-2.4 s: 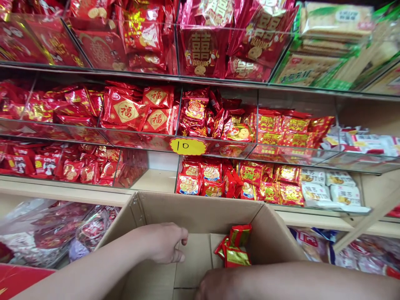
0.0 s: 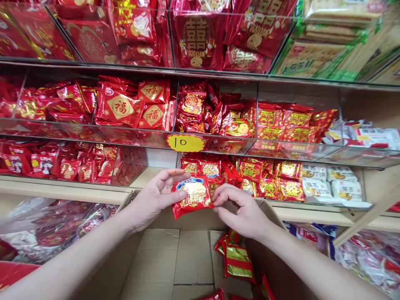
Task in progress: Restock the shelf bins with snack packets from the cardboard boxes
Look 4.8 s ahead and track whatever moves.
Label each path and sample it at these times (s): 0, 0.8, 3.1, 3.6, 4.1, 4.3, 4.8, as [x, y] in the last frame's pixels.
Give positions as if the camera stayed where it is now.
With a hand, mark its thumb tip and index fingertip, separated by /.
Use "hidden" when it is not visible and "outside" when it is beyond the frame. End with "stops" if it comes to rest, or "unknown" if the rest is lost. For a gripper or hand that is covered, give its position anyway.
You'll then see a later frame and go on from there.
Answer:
red and gold snack packet: [191, 195] [197, 214] hidden hidden hidden hidden hidden
left hand: [188, 192]/[186, 174] [199, 214]/[203, 207] [196, 256]/[202, 250] [191, 261]/[198, 251] [189, 262]/[196, 250] [189, 263]/[195, 250] [184, 262]/[190, 250]
right hand: [216, 206]/[218, 206] [204, 214]/[211, 208] unknown

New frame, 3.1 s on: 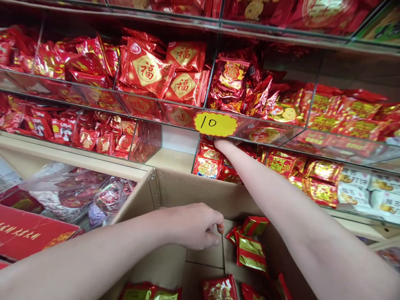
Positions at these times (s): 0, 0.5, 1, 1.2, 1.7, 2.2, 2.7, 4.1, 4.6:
red and gold snack packet: [220, 289] [220, 289] [220, 289] [220, 289] [220, 289] [220, 289] hidden hidden [218, 202]
left hand: [219, 242]/[223, 237] [213, 246]/[217, 237] [210, 247]/[215, 236] [209, 247]/[213, 235] [204, 245]/[207, 234] [201, 244]/[203, 233] [196, 248]/[201, 234] [206, 229]/[209, 221] [229, 202]/[232, 181]

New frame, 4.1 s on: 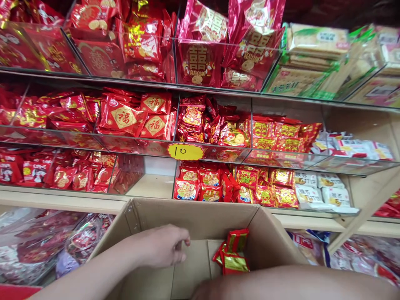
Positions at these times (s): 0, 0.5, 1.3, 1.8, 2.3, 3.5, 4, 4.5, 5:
red and gold snack packet: hidden [196, 224] [191, 197] [191, 200] [197, 183] hidden hidden hidden hidden
left hand: [187, 254]/[192, 246] [199, 223]/[205, 202] [191, 196]/[184, 180] [189, 203]/[187, 179] [187, 195]/[179, 175] [189, 221]/[196, 211] [188, 224]/[196, 213] [188, 223]/[196, 213] [190, 225]/[197, 217]
right hand: [183, 298]/[185, 286] [201, 203]/[203, 204] [202, 206]/[204, 195] [198, 215]/[202, 203] [207, 192]/[201, 186] [207, 164]/[206, 160] unknown

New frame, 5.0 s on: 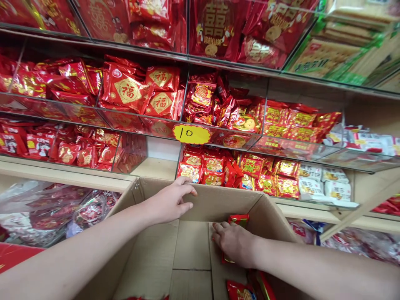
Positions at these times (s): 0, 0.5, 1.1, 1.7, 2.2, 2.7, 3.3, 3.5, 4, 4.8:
red and gold snack packet: [230, 257] [235, 265] [204, 219] [206, 200] [206, 202] [203, 205] [198, 156] [190, 156] stops
red and gold snack packet: [238, 220] [238, 220] [238, 220] [238, 220] [238, 220] [238, 220] [238, 220] [238, 220] [238, 220] [245, 226]
left hand: [191, 205]/[197, 198] [190, 205]/[196, 199] [206, 209]/[209, 192] [202, 183]/[208, 190] [207, 207]/[205, 183] [203, 212]/[213, 192] [191, 193]/[198, 180] [186, 193]/[186, 174] [184, 199]/[187, 176] [184, 201]/[188, 177]
right hand: [228, 252]/[217, 241] [228, 250]/[220, 255] [211, 198]/[215, 203] [221, 204]/[214, 195] [219, 191]/[218, 196] [215, 202]/[211, 187] [207, 160]/[204, 150] [198, 158]/[200, 150] [198, 164]/[197, 159] [219, 245]/[211, 245]

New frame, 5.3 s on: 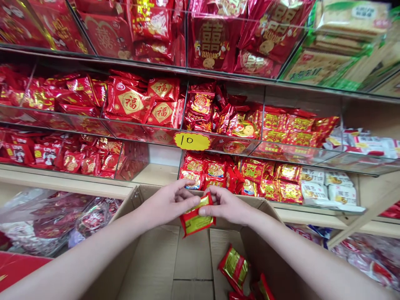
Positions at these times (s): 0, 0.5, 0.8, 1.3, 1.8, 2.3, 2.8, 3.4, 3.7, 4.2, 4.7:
red and gold snack packet: [198, 215] [197, 191] [196, 200] [193, 200] [202, 198] [207, 180] [208, 162] hidden hidden hidden hidden
left hand: [199, 199]/[200, 186] [197, 191]/[199, 181] [192, 180]/[198, 181] [196, 190]/[191, 176] [201, 200]/[200, 191] [199, 195]/[192, 195] [200, 232]/[201, 229] [196, 240]/[200, 234] [195, 243]/[199, 236] [194, 247]/[197, 238] [198, 197]/[199, 179]
right hand: [201, 211]/[206, 203] [206, 199]/[203, 193] [211, 201]/[206, 191] [207, 193]/[204, 188] [203, 201]/[205, 187] [212, 184]/[213, 182] [212, 163]/[217, 164] [201, 154]/[203, 157] [203, 155]/[204, 155] [197, 150]/[200, 151] [198, 165]/[196, 161]

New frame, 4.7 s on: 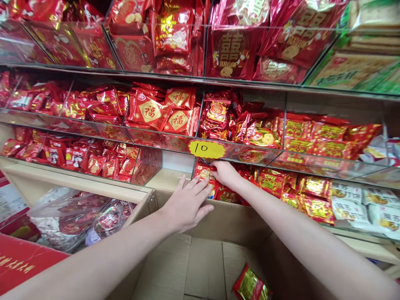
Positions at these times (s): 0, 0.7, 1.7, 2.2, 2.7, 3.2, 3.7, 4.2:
red and gold snack packet: [251, 285] [251, 285] [234, 259] [225, 244] [222, 215] [222, 226] [221, 221] [231, 174]
left hand: [213, 207]/[214, 188] [209, 206]/[211, 189] [201, 213]/[208, 192] [220, 220]/[225, 192] [223, 215]/[222, 192] [226, 211]/[221, 189] [224, 223]/[220, 191] [208, 196]/[204, 180]

